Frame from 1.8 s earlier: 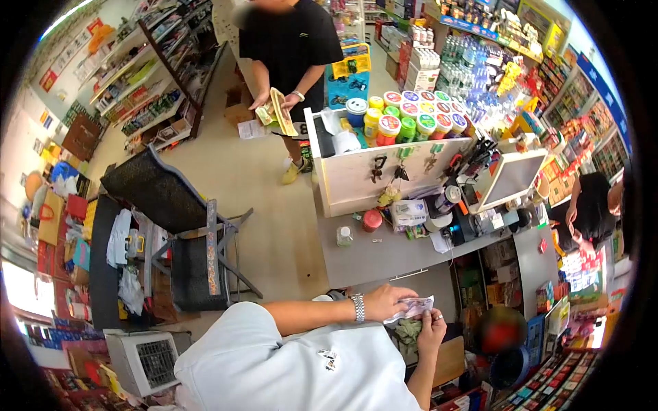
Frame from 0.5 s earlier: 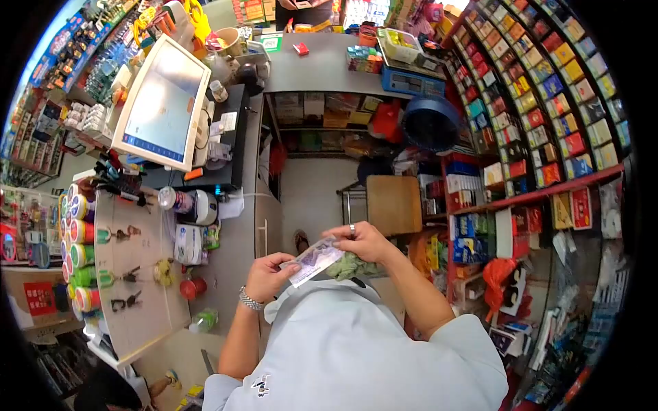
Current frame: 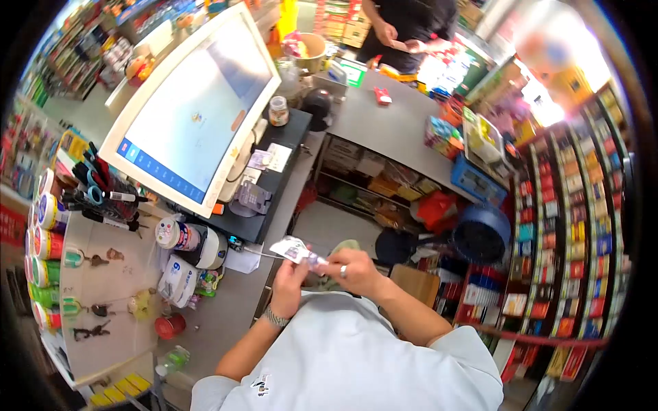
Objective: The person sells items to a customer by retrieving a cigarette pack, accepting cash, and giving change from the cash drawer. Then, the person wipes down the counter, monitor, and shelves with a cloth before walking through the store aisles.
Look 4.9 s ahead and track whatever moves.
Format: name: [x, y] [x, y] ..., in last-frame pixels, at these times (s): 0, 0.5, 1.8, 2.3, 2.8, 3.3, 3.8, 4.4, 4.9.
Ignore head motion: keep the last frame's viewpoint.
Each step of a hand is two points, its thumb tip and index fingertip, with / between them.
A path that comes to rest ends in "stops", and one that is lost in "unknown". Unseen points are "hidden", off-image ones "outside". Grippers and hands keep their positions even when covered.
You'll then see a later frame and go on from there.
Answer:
purple banknote: [300, 254] [289, 231] [335, 195] [322, 219] [347, 146] [324, 157] [311, 162] stops
green cloth: [342, 257] [331, 185] [406, 128] [406, 128] [406, 128] [406, 128] [406, 128] [399, 130] [397, 132]
black cash drawer: [286, 183] [288, 190] [312, 201] stops
left hand: [306, 261]/[309, 250] [292, 227]/[277, 214] [335, 187]/[333, 179] [297, 211]/[303, 207] [317, 151]/[307, 151] [301, 170]/[298, 168] [311, 232]/[307, 228] [391, 185]/[382, 178] [399, 187]/[382, 179]
right hand: [327, 270]/[317, 269] [313, 157]/[309, 173] [357, 181]/[345, 176] [353, 206]/[336, 201] [361, 145]/[357, 145] [336, 152]/[331, 148] [368, 124]/[365, 123] [404, 137]/[405, 129] [398, 142]/[402, 133]

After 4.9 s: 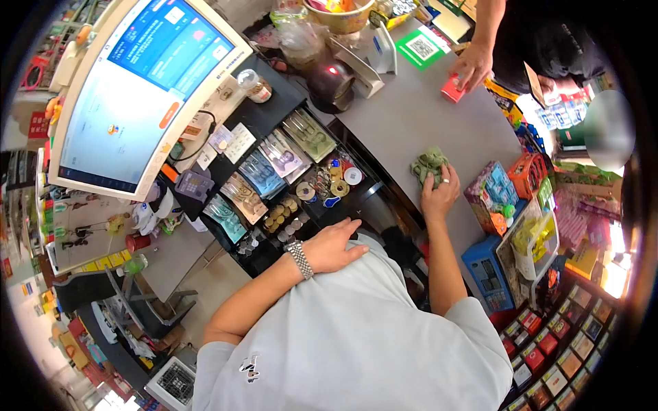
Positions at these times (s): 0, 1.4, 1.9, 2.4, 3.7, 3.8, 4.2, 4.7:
green cloth: [429, 165] [193, 273] [155, 295] [151, 324] [61, 258] [88, 251] [77, 248] [77, 252]
left hand: [362, 248]/[357, 221] [246, 298]/[239, 290] [225, 344]/[222, 341] [203, 347]/[202, 345] [80, 258]/[81, 252] [77, 251]/[78, 244] [77, 232]/[79, 225] [62, 208]/[64, 204]
right hand: [430, 175]/[443, 165] [207, 263]/[210, 252] [175, 293]/[173, 287] [155, 315]/[157, 311] [72, 260]/[74, 254] [99, 251]/[101, 245] [85, 252]/[89, 249] [85, 250]/[93, 254]

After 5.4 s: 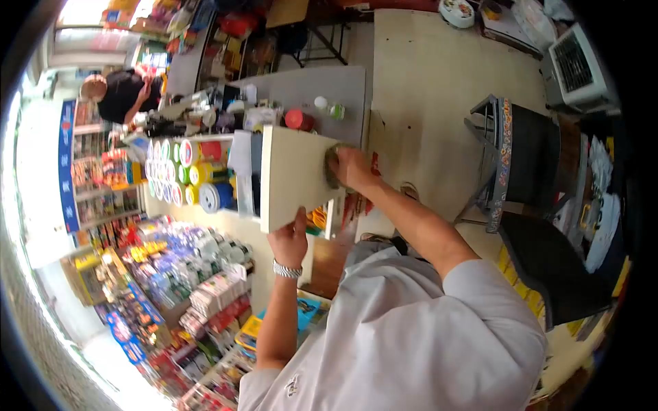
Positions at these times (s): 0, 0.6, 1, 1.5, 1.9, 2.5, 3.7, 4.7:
green cloth: [333, 165] [329, 160] [323, 164] [325, 172] [320, 190] [342, 159] [334, 204] [231, 263]
left hand: [299, 210]/[298, 210] [303, 213]/[301, 213] [299, 214]/[299, 214] [300, 212]/[299, 210] [302, 210]/[301, 211] [303, 211]/[300, 214] [276, 279]/[274, 273] [244, 296]/[242, 289]
right hand: [331, 168]/[338, 166] [322, 190]/[316, 176] [317, 197]/[314, 185] [319, 188]/[315, 178] [320, 181]/[318, 171] [345, 155]/[354, 147] [323, 182]/[323, 165] [221, 255]/[225, 252]

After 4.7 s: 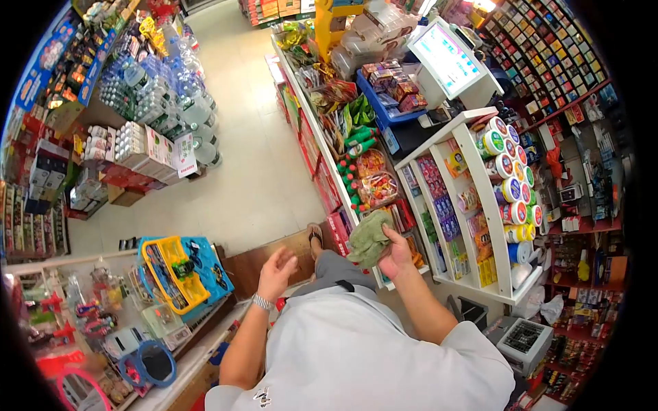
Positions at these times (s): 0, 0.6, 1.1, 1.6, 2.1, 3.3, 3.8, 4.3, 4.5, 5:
green cloth: [370, 238] [382, 180] [393, 140] [414, 132] [392, 87] [397, 80] [398, 84] [403, 104] [402, 100] [407, 107]
blue tray of small boxes: [392, 90] [393, 87] [361, 80] [293, 70] [305, 62] [307, 55] [309, 57] [307, 57] [308, 59] [314, 61]
left hand: [294, 261]/[286, 246] [381, 96]/[376, 98] [336, 91]/[342, 89] [269, 84]/[276, 82] [282, 73]/[288, 73] [284, 66]/[290, 66] [286, 66]/[292, 67] [285, 67]/[291, 68] [284, 67]/[291, 69] [289, 70]/[297, 71]
right hand: [385, 225]/[372, 218] [393, 184]/[394, 176] [394, 146]/[411, 153] [407, 123]/[421, 127] [374, 75]/[386, 71] [393, 85]/[404, 84] [397, 90]/[402, 86] [417, 111]/[425, 112] [411, 100]/[417, 99] [409, 111]/[413, 110]

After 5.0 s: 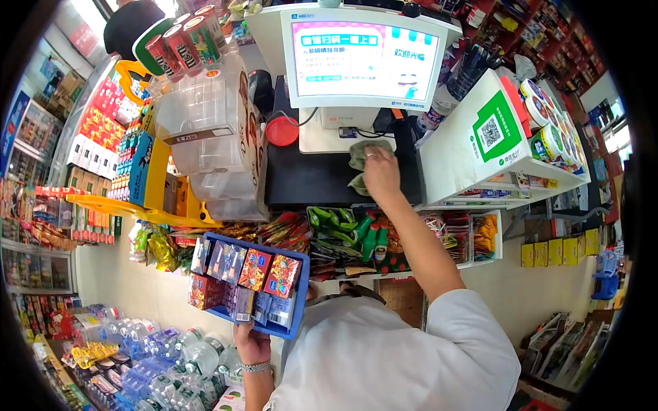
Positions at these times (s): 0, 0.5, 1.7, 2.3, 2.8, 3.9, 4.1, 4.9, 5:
green cloth: [365, 162] [403, 165] [403, 165] [403, 165] [403, 165] [396, 160] [424, 157] [382, 174] [382, 174]
blue tray of small boxes: [248, 284] [257, 286] [254, 292] [255, 299] [253, 298] [251, 295] [251, 294] [246, 298] [246, 299]
small white bottle: [347, 133] [345, 132] [325, 139] [315, 150] [367, 150] hidden hidden [393, 186] [398, 178]
left hand: [250, 322]/[248, 304] [259, 326]/[255, 307] [258, 329]/[254, 311] [260, 335]/[257, 315] [260, 333]/[255, 314] [254, 332]/[251, 314] [254, 330]/[251, 312] [249, 334]/[248, 316] [247, 333]/[246, 315]
right hand: [370, 161]/[368, 152] [348, 138]/[352, 134] [329, 144]/[321, 121] [320, 163]/[310, 142] [362, 157]/[360, 146] [403, 164]/[406, 155] [434, 157]/[434, 148] [405, 160]/[419, 150] [392, 180]/[399, 163]

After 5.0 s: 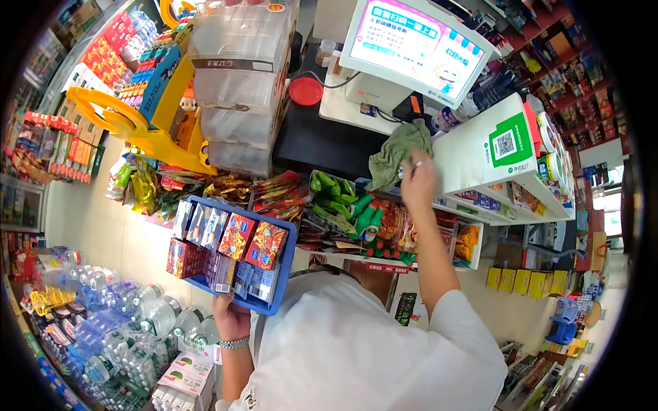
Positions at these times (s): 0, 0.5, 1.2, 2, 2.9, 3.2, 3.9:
green cloth: [397, 152] [397, 152] [360, 150] [317, 147] [317, 147] [317, 147] [311, 76]
blue tray of small boxes: [232, 254] [233, 253] [231, 254] [228, 253] [234, 258] [223, 269] [222, 258]
small white bottle: [407, 164] [414, 116] hidden hidden hidden hidden hidden
round red lid: [305, 91] [305, 91] [305, 91] [339, 140] [205, 133] [197, 131] [186, 128]
left hand: [228, 292]/[228, 272] [231, 293]/[232, 272] [230, 293]/[228, 274] [226, 294]/[224, 275] [234, 297]/[231, 279] [227, 307]/[223, 289] [223, 297]/[219, 277]
right hand: [404, 164]/[414, 150] [414, 116]/[418, 110] [364, 162]/[364, 150] [360, 130]/[355, 123] [222, 140]/[217, 130] [207, 143]/[207, 136] [304, 81]/[312, 73]

